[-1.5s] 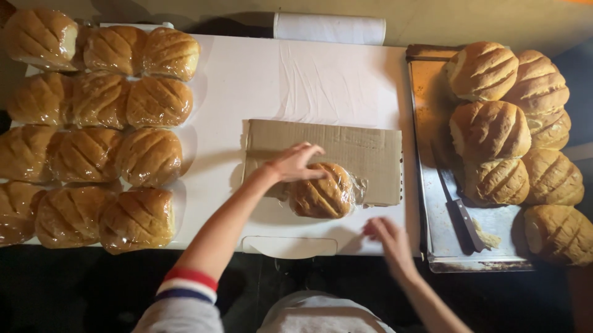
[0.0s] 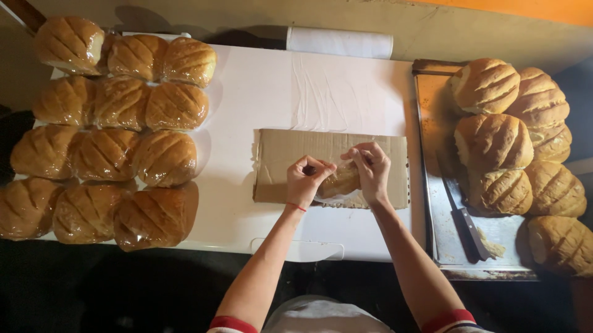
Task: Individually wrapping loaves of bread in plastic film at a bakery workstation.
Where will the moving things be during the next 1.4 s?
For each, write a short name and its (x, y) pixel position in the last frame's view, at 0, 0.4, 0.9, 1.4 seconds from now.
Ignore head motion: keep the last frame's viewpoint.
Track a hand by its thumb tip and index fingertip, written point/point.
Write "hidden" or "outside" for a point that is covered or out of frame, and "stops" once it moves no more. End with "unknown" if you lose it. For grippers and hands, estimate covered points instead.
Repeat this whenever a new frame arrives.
round bread loaf in plastic film: (338, 182) (340, 182) (343, 190) (330, 194)
left hand: (334, 166)/(324, 171) (329, 163)/(320, 173) (323, 177)/(324, 178) (322, 162)/(323, 161)
right hand: (353, 149)/(353, 152) (345, 154)/(342, 152) (338, 177)/(334, 175) (329, 186)/(333, 168)

